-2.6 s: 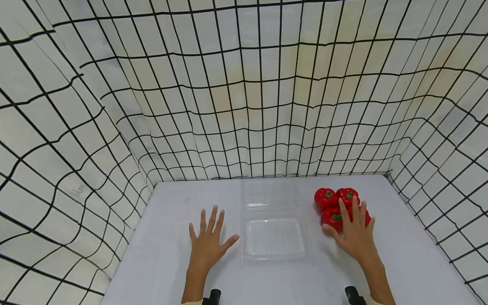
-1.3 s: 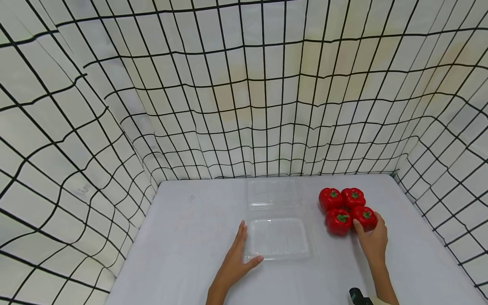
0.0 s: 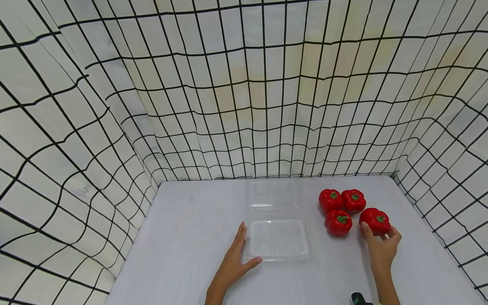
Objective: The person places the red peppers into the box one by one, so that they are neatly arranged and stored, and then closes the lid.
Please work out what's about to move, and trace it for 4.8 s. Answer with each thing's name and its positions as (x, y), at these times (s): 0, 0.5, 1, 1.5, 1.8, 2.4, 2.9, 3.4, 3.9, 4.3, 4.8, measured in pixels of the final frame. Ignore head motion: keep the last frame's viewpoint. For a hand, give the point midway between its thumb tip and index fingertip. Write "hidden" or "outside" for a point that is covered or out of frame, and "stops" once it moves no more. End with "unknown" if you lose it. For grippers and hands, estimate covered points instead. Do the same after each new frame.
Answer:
red bell pepper: (374, 221) (370, 209) (328, 206) (298, 214) (287, 218) (272, 224) (264, 223) stops
right hand: (369, 223) (359, 210) (321, 206) (292, 214) (278, 217) (262, 222) (255, 221) (256, 221) (255, 221) (256, 222) (279, 211)

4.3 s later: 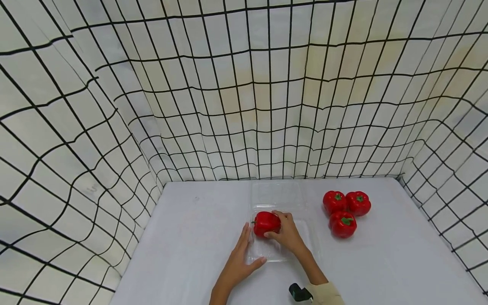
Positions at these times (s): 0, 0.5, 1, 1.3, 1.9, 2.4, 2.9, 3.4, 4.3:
red bell pepper: (343, 225) (343, 225) (343, 225) (343, 224) (344, 224) (343, 225) (346, 225) (346, 222) (335, 214)
right hand: (260, 222) (283, 212) (340, 212) (340, 220) (334, 223) (335, 226) (338, 225) (338, 219) (328, 211)

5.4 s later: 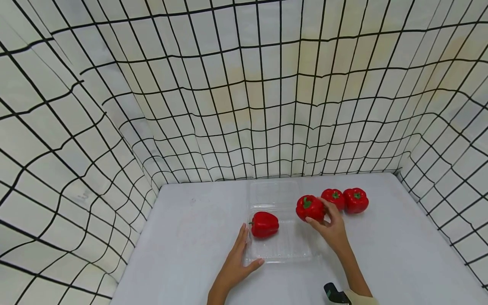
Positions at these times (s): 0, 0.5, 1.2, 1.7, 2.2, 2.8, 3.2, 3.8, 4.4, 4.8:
red bell pepper: (310, 208) (298, 216) (295, 220) stops
right hand: (303, 208) (289, 216) (285, 219) (284, 222) (284, 222) (284, 222) (283, 222) (304, 208) (351, 199) (352, 199)

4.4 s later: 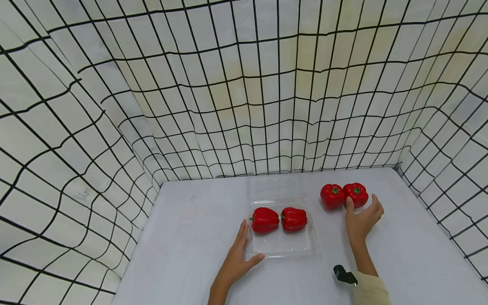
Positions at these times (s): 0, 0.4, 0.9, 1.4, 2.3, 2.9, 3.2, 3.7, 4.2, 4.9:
red bell pepper: (355, 195) (356, 195) (357, 195) (364, 197) (355, 194) (334, 193) (320, 197) (292, 214) (276, 231) (266, 239)
right hand: (351, 195) (351, 194) (352, 195) (357, 197) (346, 196) (328, 194) (316, 199) (288, 213) (266, 229) (256, 237)

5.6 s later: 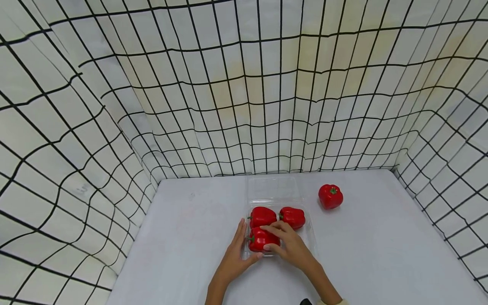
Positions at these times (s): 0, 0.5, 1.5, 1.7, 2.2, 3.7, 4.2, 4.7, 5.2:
right hand: (253, 236) (253, 236) (253, 238) (253, 238) (253, 237) (255, 234) (282, 216) (326, 197) (325, 195)

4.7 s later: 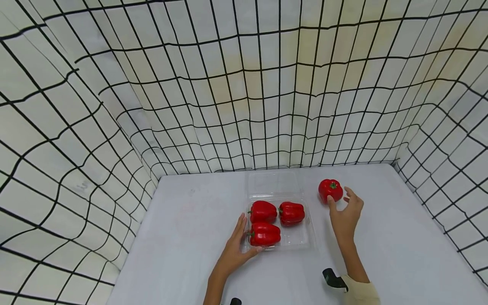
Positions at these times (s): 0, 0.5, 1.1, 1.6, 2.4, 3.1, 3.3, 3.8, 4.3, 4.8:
red bell pepper: (330, 191) (330, 190) (331, 191) (334, 193) (323, 196) (300, 223) (299, 228) (298, 231) (295, 233) (294, 233)
right hand: (326, 193) (325, 190) (325, 191) (327, 193) (318, 196) (291, 220) (287, 225) (283, 228) stops

